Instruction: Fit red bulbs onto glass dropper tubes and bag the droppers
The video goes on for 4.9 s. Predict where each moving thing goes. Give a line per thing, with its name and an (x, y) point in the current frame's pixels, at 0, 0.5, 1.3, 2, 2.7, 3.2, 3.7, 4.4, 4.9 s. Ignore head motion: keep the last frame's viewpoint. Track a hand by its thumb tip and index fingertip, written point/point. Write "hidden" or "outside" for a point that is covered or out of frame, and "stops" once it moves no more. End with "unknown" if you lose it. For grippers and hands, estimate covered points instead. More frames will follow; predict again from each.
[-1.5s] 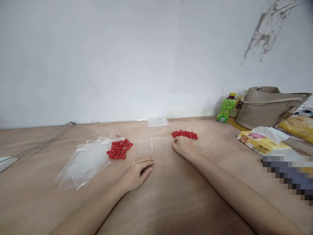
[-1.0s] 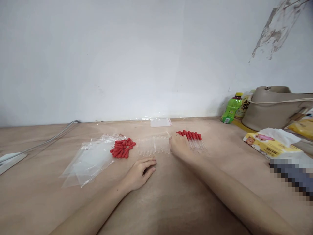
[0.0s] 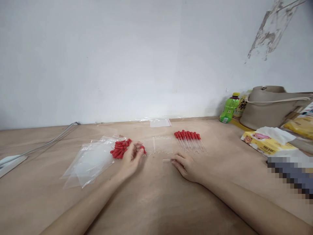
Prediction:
glass dropper tube: (168, 160) (162, 161) (163, 167) (162, 164) (161, 167) (167, 158) (177, 141) (175, 143) hidden
red rubber bulb: (143, 149) (152, 162) (156, 167) (153, 165) (153, 168) (159, 155) (175, 135) stops
left hand: (142, 149)/(143, 145) (154, 164)/(152, 161) (157, 168)/(160, 171) (156, 168)/(158, 166) (156, 170)/(159, 170) (152, 166)/(153, 157) (152, 166)/(154, 165) (153, 166)/(155, 165) (148, 158)/(149, 158)
right hand: (175, 163)/(171, 163) (169, 164)/(166, 163) (168, 167)/(163, 166) (170, 165)/(166, 166) (166, 166)/(163, 169) (172, 158)/(171, 161) (178, 141)/(179, 145) (174, 141)/(176, 145) (173, 142)/(174, 145)

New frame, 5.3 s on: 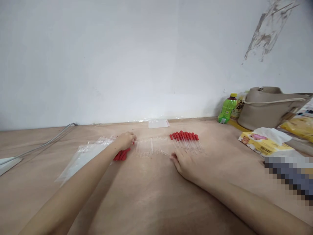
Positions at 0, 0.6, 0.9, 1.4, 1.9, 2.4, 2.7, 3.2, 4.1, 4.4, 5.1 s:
glass dropper tube: (171, 155) (166, 157) (163, 163) (160, 166) (161, 169) (160, 170) (159, 171) (175, 140) hidden hidden hidden
red rubber bulb: (133, 142) (145, 153) (150, 163) (152, 166) (152, 171) (151, 172) (151, 172) (172, 133) (171, 136) hidden hidden
left hand: (132, 143)/(135, 143) (144, 153)/(147, 150) (152, 165)/(148, 163) (155, 168)/(156, 167) (156, 173)/(157, 176) (156, 173)/(157, 174) (155, 172)/(157, 174) (151, 169)/(154, 168) (152, 170)/(154, 170) (152, 170)/(153, 169) (130, 148)/(130, 150)
right hand: (173, 157)/(174, 159) (173, 161)/(169, 161) (171, 165)/(168, 165) (167, 169)/(164, 170) (169, 169)/(163, 169) (165, 169)/(164, 173) (163, 169)/(164, 174) (176, 142)/(178, 148) (171, 142)/(173, 145) (169, 143)/(170, 144) (173, 162)/(169, 160)

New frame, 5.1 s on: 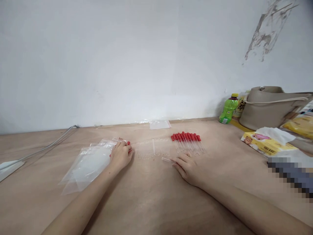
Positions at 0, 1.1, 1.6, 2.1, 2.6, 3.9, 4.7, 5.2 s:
glass dropper tube: (167, 160) (162, 168) (163, 172) (163, 172) (163, 170) (179, 142) hidden hidden
red rubber bulb: (129, 143) (151, 168) (156, 173) (154, 174) (154, 173) (176, 133) hidden hidden
left hand: (132, 150)/(132, 151) (154, 169)/(156, 168) (156, 174)/(160, 174) (157, 175)/(160, 175) (157, 175)/(159, 175) (153, 171)/(155, 171) (152, 172)/(155, 171) (142, 155)/(143, 156)
right hand: (176, 164)/(171, 161) (171, 170)/(168, 169) (170, 173)/(167, 174) (171, 172)/(168, 174) (171, 170)/(168, 173) (180, 141)/(183, 147) (170, 147)/(171, 146) (173, 156)/(169, 155)

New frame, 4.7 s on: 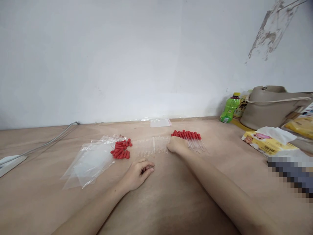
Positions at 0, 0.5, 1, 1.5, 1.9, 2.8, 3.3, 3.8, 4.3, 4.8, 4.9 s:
glass dropper tube: hidden (170, 149) (162, 162) (163, 158) (164, 156) (161, 165) (161, 167) (162, 163) (162, 166) stops
red rubber bulb: hidden hidden hidden (143, 149) (153, 160) (152, 164) (154, 169) stops
left hand: (152, 169)/(155, 168) (143, 152)/(143, 152) (129, 140)/(129, 139) (145, 148)/(145, 147) (154, 163)/(149, 163) (155, 166)/(157, 167) (157, 168)/(158, 172) (155, 167)/(157, 165) stops
right hand: (170, 144)/(171, 144) (173, 153)/(169, 152) (171, 162)/(166, 162) (171, 160)/(169, 161) (172, 159)/(166, 157) (168, 166)/(164, 168) (170, 165)/(164, 166) (170, 163)/(168, 165) (167, 165)/(168, 170) stops

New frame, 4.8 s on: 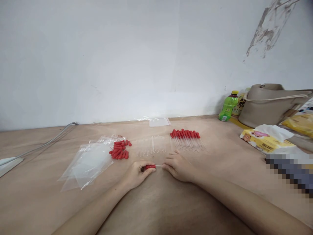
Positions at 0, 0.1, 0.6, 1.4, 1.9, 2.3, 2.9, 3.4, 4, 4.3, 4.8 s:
glass dropper tube: (159, 166) (161, 167) (180, 140) (177, 140) (177, 140) (176, 141) hidden hidden hidden hidden hidden
red rubber bulb: (150, 167) (152, 167) (177, 132) (174, 132) (174, 132) (174, 132) hidden hidden hidden hidden hidden
glass dropper tube: hidden hidden hidden hidden hidden hidden (170, 146) (173, 152) (173, 150) (171, 155) (161, 161)
red rubber bulb: hidden hidden (129, 143) (129, 143) (129, 143) (129, 143) (129, 143) (133, 142) (138, 140) (153, 164) (153, 160)
left hand: (155, 169)/(156, 168) (154, 169)/(155, 166) (153, 168)/(155, 166) (153, 168)/(155, 166) (153, 168)/(155, 167) (153, 167)/(155, 167) (153, 168)/(155, 167) (132, 143)/(130, 146) (138, 144)/(135, 147) (151, 165)/(150, 164) (154, 161)/(156, 162)
right hand: (163, 166)/(167, 170) (166, 166)/(168, 169) (181, 136)/(183, 142) (177, 139)/(179, 140) (179, 138)/(180, 137) (179, 138)/(180, 140) (172, 146)/(174, 148) (179, 154)/(181, 157) (179, 155)/(174, 152) (178, 157)/(174, 157) (169, 164)/(166, 163)

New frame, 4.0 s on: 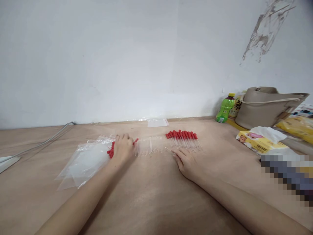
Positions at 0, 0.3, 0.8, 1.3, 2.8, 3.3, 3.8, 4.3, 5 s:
glass dropper tube: (171, 151) (168, 156) (159, 161) (160, 164) (160, 167) (159, 167) (173, 139) hidden hidden
red rubber bulb: (136, 140) (151, 164) (150, 160) (151, 163) (151, 167) (150, 168) (170, 133) (171, 134) hidden
pile of red rubber bulbs: (112, 150) (112, 150) (112, 150) (112, 150) (112, 150) (112, 150) (112, 150) (112, 150) (120, 150)
left hand: (136, 144)/(133, 147) (149, 165)/(148, 164) (151, 161)/(154, 162) (153, 164)/(155, 165) (155, 170)/(156, 168) (152, 169)/(154, 164) (152, 166)/(154, 166) (152, 166)/(154, 166) (128, 159)/(126, 143)
right hand: (176, 156)/(171, 152) (175, 158)/(171, 157) (167, 164)/(164, 163) (166, 166)/(163, 167) (165, 166)/(163, 169) (165, 166)/(166, 169) (174, 139)/(176, 145) (171, 140)/(174, 144) (163, 142)/(165, 145)

